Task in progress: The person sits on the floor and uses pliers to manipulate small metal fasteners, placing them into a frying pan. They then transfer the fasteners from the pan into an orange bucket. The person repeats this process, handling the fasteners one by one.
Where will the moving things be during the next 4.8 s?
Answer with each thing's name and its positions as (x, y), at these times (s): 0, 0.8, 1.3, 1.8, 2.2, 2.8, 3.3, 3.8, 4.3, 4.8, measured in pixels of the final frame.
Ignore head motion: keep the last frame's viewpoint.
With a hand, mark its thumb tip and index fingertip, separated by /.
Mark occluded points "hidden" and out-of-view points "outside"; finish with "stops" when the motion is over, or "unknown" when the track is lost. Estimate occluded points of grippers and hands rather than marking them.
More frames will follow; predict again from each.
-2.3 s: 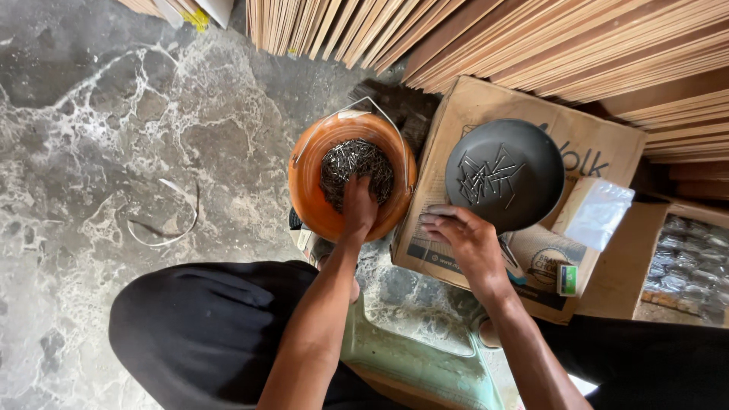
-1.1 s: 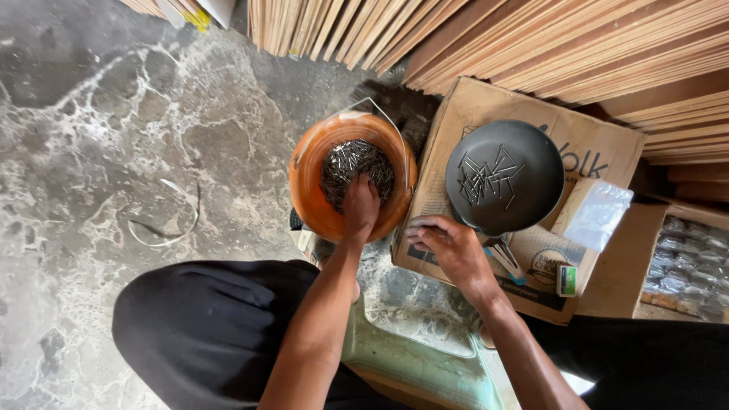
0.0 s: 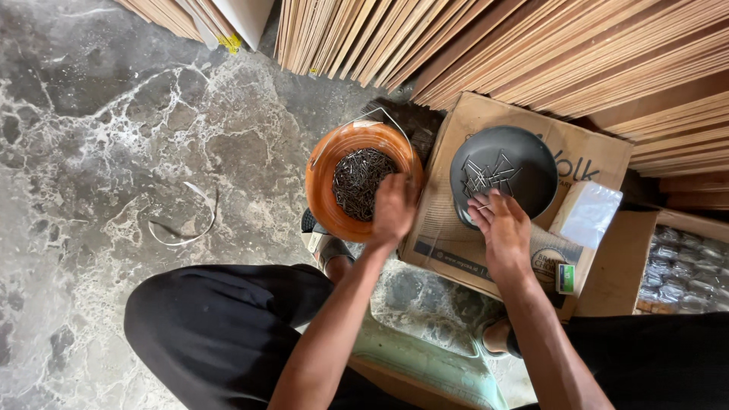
small metal nail: hidden hidden hidden hidden (391, 192) (473, 212) hidden hidden hidden hidden
left hand: (417, 188)/(415, 180) (385, 197)/(384, 183) (384, 204)/(388, 194) (379, 193)/(378, 185) (392, 196)/(392, 186) (427, 224)/(431, 210) (369, 218)/(369, 208) (383, 208)/(383, 189) (382, 202)/(386, 198) (380, 199)/(378, 193)
right hand: (496, 191)/(489, 191) (426, 218)/(419, 210) (426, 222)/(417, 216) (420, 225)/(414, 218) (413, 220)/(405, 218) (483, 203)/(471, 196) (463, 215)/(456, 198) (415, 236)/(405, 225) stops

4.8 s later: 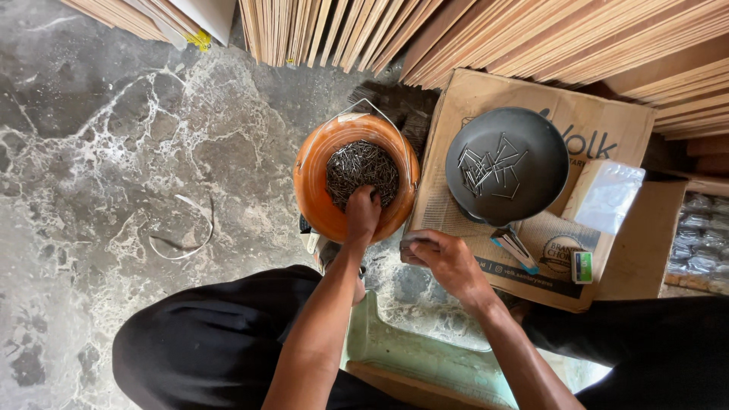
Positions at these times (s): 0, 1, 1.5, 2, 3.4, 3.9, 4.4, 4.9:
left hand: (376, 195)/(374, 188) (384, 194)/(384, 185) (381, 201)/(373, 181) (377, 187)/(377, 182) (379, 190)/(373, 173) (390, 190)/(387, 180) (380, 191)/(381, 180) (388, 187)/(390, 181)

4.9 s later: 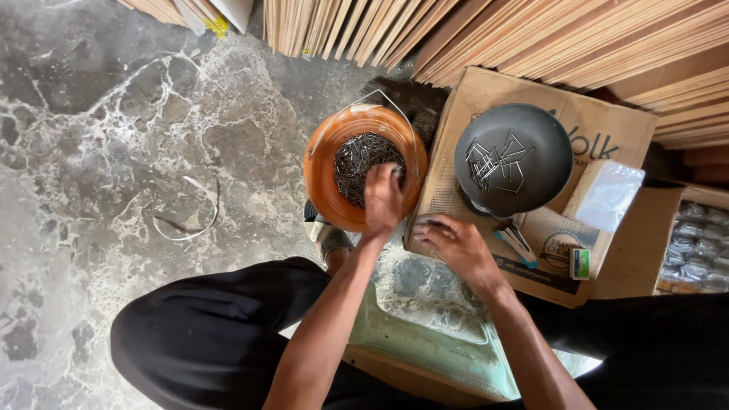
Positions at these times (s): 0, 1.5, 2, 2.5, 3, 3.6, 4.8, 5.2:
small metal nail: hidden hidden hidden hidden (382, 177) (482, 200) hidden hidden
left hand: (399, 176)/(402, 171) (386, 193)/(385, 172) (389, 188)/(393, 177) (387, 188)/(388, 181) (383, 177)/(384, 175) (474, 220)/(478, 209) (384, 199)/(381, 183) (385, 202)/(387, 193)
right hand: (425, 233)/(420, 220) (430, 223)/(419, 212) (421, 227)/(411, 217) (424, 224)/(413, 214) (424, 232)/(415, 221) (491, 196)/(480, 190) (430, 216)/(424, 205) (435, 218)/(426, 209)

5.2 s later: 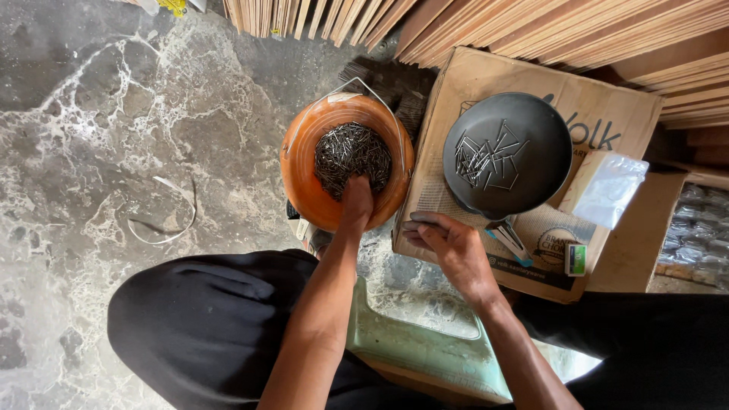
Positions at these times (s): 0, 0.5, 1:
left hand: (370, 198)/(372, 187) (367, 192)/(368, 181) (353, 181)/(352, 176)

